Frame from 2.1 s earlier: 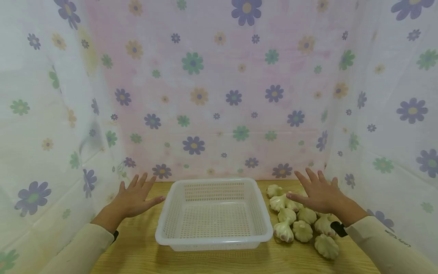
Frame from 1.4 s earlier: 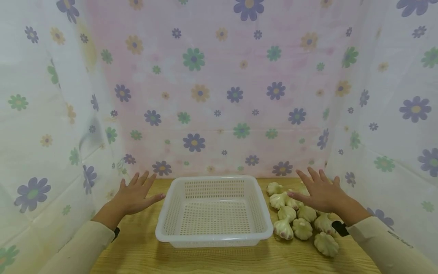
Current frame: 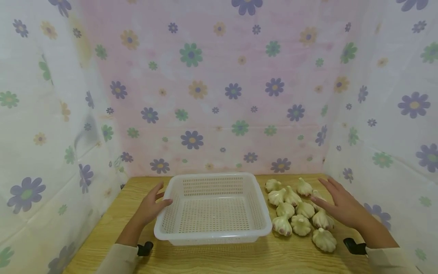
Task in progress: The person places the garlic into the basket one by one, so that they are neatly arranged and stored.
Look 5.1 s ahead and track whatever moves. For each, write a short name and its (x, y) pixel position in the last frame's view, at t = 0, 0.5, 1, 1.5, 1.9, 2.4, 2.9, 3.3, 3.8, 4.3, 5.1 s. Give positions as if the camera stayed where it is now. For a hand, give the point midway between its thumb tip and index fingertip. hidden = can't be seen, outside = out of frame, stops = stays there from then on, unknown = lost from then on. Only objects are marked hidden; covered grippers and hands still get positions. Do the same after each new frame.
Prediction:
white plastic basket: (213, 209) (214, 209) (219, 209) (221, 210) (221, 209) (222, 208) (221, 208) (224, 209) stops
white garlic bulb: (322, 220) (322, 220) (322, 220) (322, 219) (322, 218) (322, 218) (322, 217) (324, 218) (322, 212) (314, 200) (278, 186)
left hand: (171, 190) (175, 192) (179, 192) (180, 192) stops
right hand: (321, 188) (329, 202) (333, 209) (330, 215) (329, 216) (329, 216) (331, 214) (333, 214) (332, 211) (322, 201) (285, 185)

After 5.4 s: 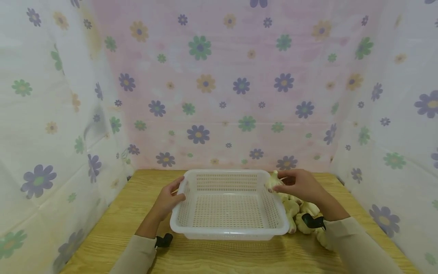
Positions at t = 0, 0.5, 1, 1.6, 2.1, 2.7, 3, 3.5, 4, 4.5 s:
white garlic bulb: (274, 183) (261, 180) (256, 180) (239, 179) (229, 187) (218, 190) (214, 195) (205, 194) (203, 194) (201, 194)
right hand: (280, 182) (266, 181) (260, 179) (242, 179) (235, 190) (222, 190) (219, 194) (211, 194) (208, 193) (207, 192)

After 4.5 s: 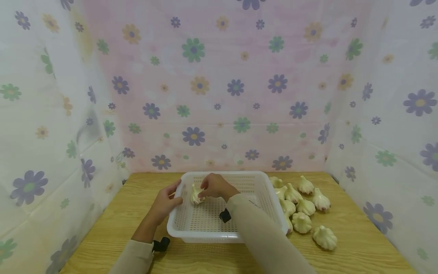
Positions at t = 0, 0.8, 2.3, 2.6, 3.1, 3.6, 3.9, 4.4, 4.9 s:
right hand: (204, 194) (214, 182) (279, 181) (296, 180) (316, 179) (325, 186) (327, 191) (327, 197) (326, 199)

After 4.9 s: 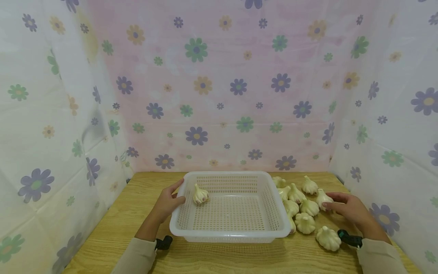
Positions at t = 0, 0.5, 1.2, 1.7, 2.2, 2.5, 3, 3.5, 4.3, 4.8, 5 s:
white garlic bulb: (324, 200) (325, 196) (326, 187) (319, 180) (310, 180) (301, 177) (288, 172) (270, 170) (243, 175) (232, 183) (230, 186)
right hand: (330, 199) (332, 196) (331, 185) (326, 179) (318, 179) (310, 177) (295, 172) (276, 169) (248, 174) (236, 181) (234, 185)

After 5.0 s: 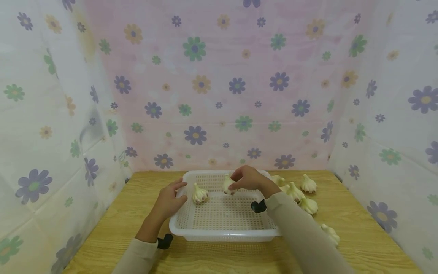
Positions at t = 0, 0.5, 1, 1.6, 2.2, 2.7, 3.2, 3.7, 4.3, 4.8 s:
white garlic bulb: (229, 185) (225, 189) (221, 192) (214, 193) stops
right hand: (233, 184) (230, 188) (226, 191) (219, 192) (219, 191) (220, 187) (216, 177) (220, 174) (247, 184) (278, 190)

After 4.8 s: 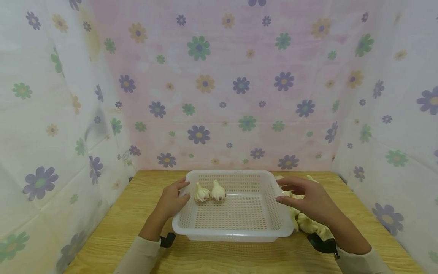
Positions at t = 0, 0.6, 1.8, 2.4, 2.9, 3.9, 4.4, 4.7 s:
white garlic bulb: (326, 234) (326, 234) (330, 236) (328, 227) (328, 222) (327, 205) (323, 194) (315, 186)
right hand: (281, 191) (321, 205) (335, 230) (336, 221) (338, 216) (337, 198) (333, 187) (324, 180)

